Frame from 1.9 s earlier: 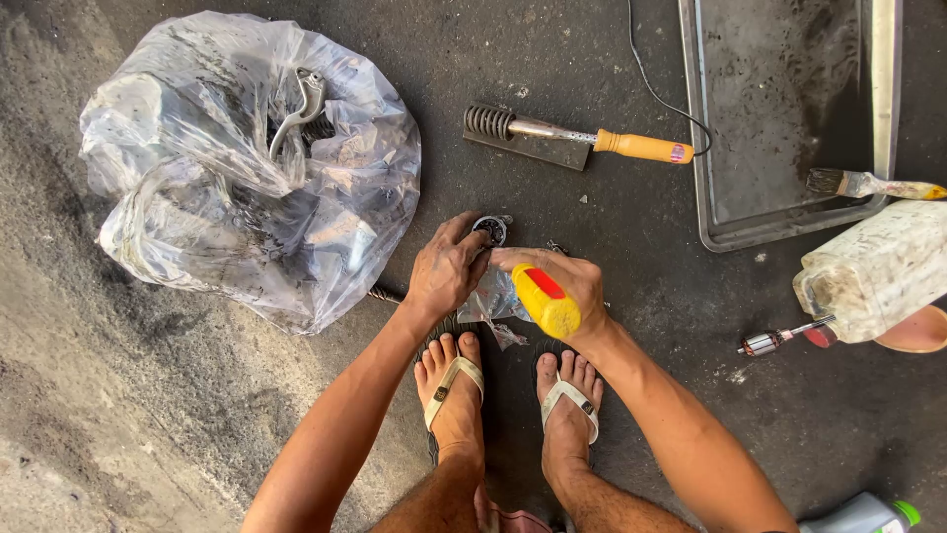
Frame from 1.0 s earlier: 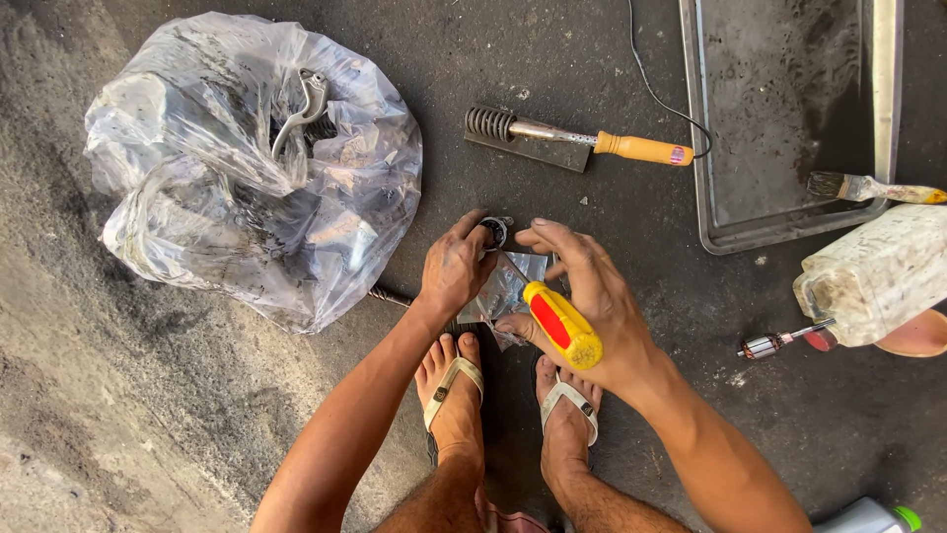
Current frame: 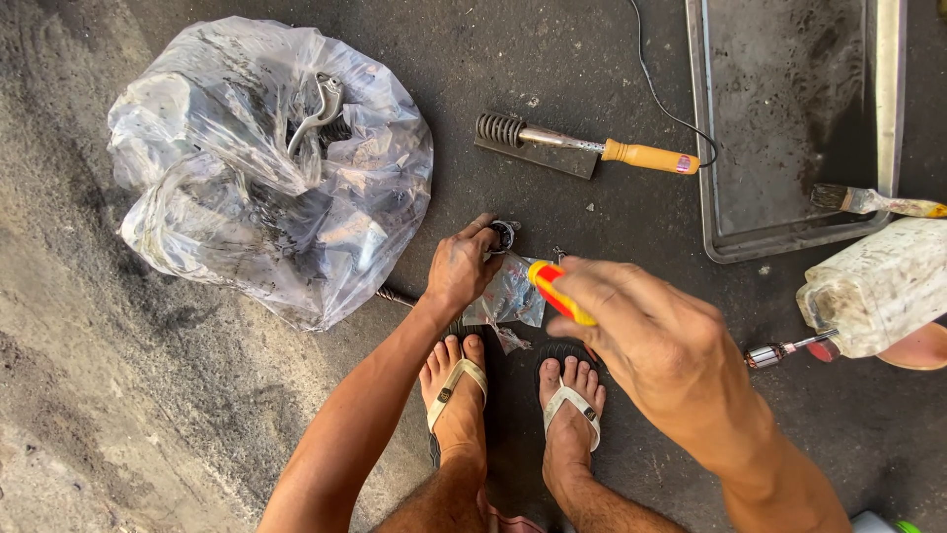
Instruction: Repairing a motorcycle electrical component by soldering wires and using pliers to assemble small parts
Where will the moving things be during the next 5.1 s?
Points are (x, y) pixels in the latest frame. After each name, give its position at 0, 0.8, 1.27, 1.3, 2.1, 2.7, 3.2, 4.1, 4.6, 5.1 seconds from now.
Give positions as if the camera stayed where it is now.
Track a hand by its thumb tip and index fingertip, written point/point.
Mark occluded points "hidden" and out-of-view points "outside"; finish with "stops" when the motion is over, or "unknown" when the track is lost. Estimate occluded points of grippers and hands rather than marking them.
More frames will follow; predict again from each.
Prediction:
yellow and red screwdriver: hidden hidden hidden hidden hidden (693, 409) (642, 326) (657, 330) (666, 333) (666, 333)
left hand: (493, 261)/(486, 251) (493, 260)/(487, 248) (491, 263)/(488, 249) (491, 263)/(488, 248) (499, 261)/(492, 252) (491, 264)/(486, 244) (493, 265)/(487, 216) (493, 269)/(487, 214) (485, 290)/(481, 264) (554, 329)/(551, 307)
right hand: (583, 328)/(564, 275) (604, 319)/(542, 266) (560, 328)/(527, 288) (565, 334)/(521, 294) (545, 309)/(548, 286) (674, 341)/(723, 313) (621, 328)/(626, 295) (611, 316)/(613, 309) (610, 306)/(616, 302) (560, 320)/(558, 310)

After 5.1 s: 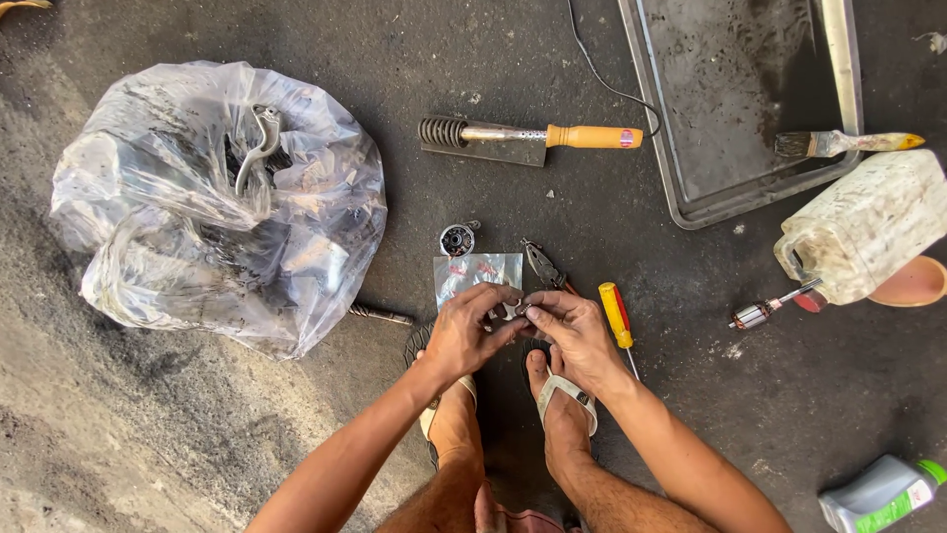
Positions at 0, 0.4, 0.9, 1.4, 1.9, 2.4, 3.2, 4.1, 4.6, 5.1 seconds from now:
round metal motor end cap: (457, 240) (457, 240) (457, 240) (457, 240) (457, 240) (457, 240) (457, 240) (457, 240) (458, 246) (476, 265)
small carbon brush with copper wire: (513, 309) (526, 272) (525, 282) (515, 286) (508, 290) (507, 292) (508, 292) (516, 289) hidden hidden
left hand: (523, 325)/(517, 304) (528, 279)/(525, 274) (520, 290)/(516, 282) (503, 297)/(507, 294) (502, 296)/(504, 295) (505, 298)/(507, 298) (499, 292)/(501, 297) (459, 290)/(460, 283) (466, 265)/(453, 225) (483, 280)/(474, 243)
right hand: (532, 314)/(529, 304) (540, 279)/(544, 266) (535, 287)/(538, 275) (526, 300)/(524, 284) (516, 299)/(516, 286) (513, 306)/(516, 275) (517, 297)/(517, 274) (519, 293)/(521, 284) (529, 291)/(527, 283) (539, 293)/(527, 277)

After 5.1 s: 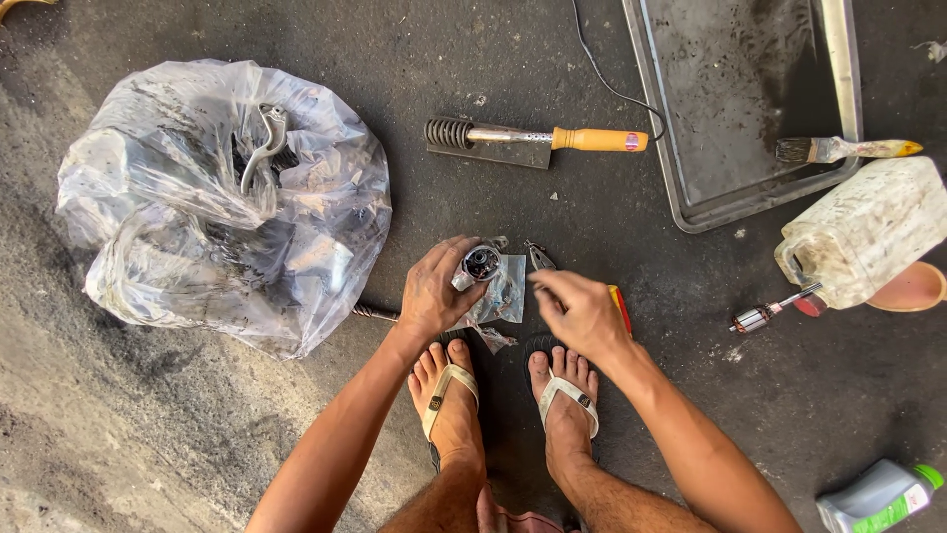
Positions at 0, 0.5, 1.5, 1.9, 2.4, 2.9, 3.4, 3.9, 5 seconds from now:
round metal motor end cap: (479, 264) (493, 275) (485, 263) (479, 259) (476, 260) (460, 255) (481, 278) (545, 342) hidden
small carbon brush with copper wire: hidden hidden hidden hidden hidden hidden hidden (648, 381) outside
left hand: (485, 279)/(477, 242) (495, 292)/(492, 251) (495, 282)/(484, 241) (488, 276)/(476, 237) (484, 276)/(477, 237) (468, 273)/(460, 233) (489, 300)/(488, 258) (547, 372)/(562, 306) unknown
right hand: (542, 292)/(529, 277) (523, 296)/(496, 269) (559, 265)/(555, 255) (570, 254)/(566, 247) (589, 266)/(591, 259) (555, 281)/(547, 272) (511, 303)/(502, 304) (674, 406)/(658, 373) outside

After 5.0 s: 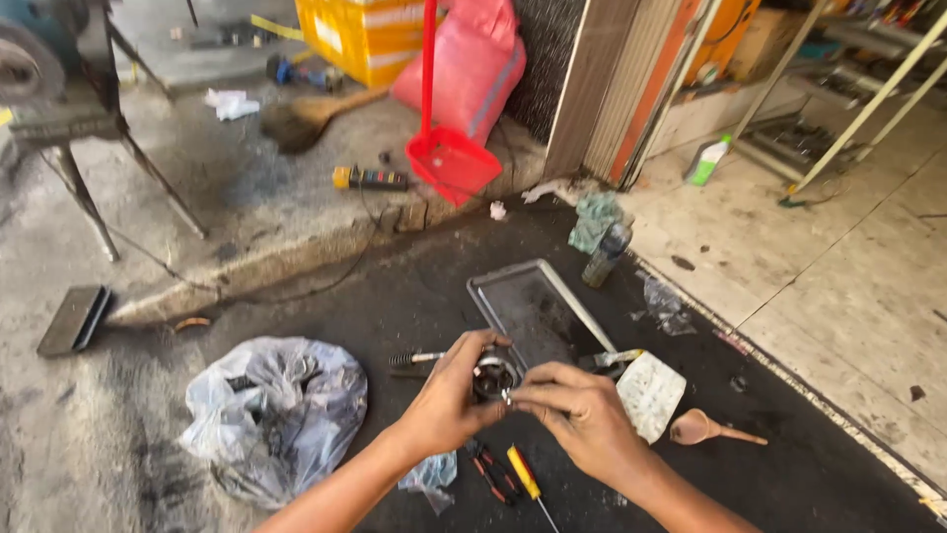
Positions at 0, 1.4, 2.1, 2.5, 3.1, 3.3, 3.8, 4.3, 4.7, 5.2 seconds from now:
round metal motor end cap: (493, 376) (484, 344) (481, 337) (482, 339) (480, 340) (480, 340) (481, 342) (479, 348) stops
small carbon brush with copper wire: (506, 395) (486, 357) (484, 355) (486, 358) (484, 360) (485, 362) (487, 364) (486, 367) stops
left hand: (500, 409)/(503, 339) (481, 374)/(494, 316) (480, 372)/(491, 317) (480, 372)/(491, 318) (483, 366)/(489, 326) (485, 365)/(490, 326) (481, 367)/(490, 329) (486, 367)/(490, 336) (478, 374)/(491, 335) (474, 372)/(486, 334)
right hand: (530, 411)/(513, 399) (504, 369)/(496, 355) (498, 369)/(498, 351) (501, 367)/(500, 352) (502, 370)/(502, 358) (504, 369)/(510, 357) (500, 373)/(506, 362) (498, 374)/(506, 358) (500, 373)/(505, 363) (495, 386)/(497, 366)

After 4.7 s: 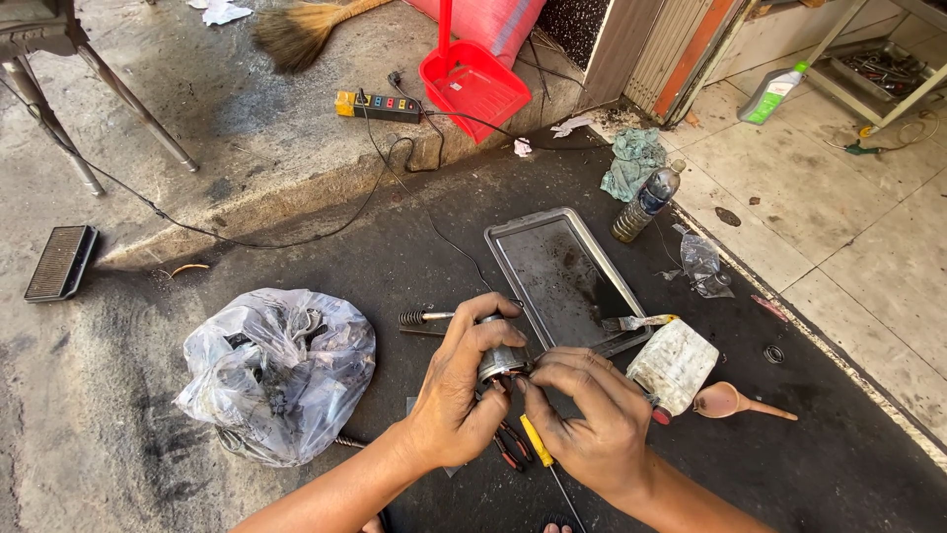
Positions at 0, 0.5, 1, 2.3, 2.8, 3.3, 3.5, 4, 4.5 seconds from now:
round metal motor end cap: (502, 360) (495, 357) (495, 354) (503, 350) (502, 350) (504, 355) (490, 351) (452, 397) (433, 393)
small carbon brush with copper wire: (505, 383) (503, 383) (505, 376) (516, 369) (511, 365) (517, 369) (516, 358) hidden hidden
left hand: (501, 390)/(521, 343) (496, 387)/(514, 342) (489, 387)/(512, 337) (498, 389)/(513, 302) (503, 387)/(510, 315) (506, 391)/(511, 330) (503, 384)/(490, 327) (460, 411)/(451, 382) (444, 405)/(423, 384)
right hand: (528, 387)/(536, 380) (521, 401)/(525, 381) (525, 393)/(525, 379) (531, 383)/(534, 365) (535, 380)/(528, 362) (530, 383)/(529, 356) (563, 365)/(572, 330) (562, 391)/(555, 354) (555, 394)/(545, 367)

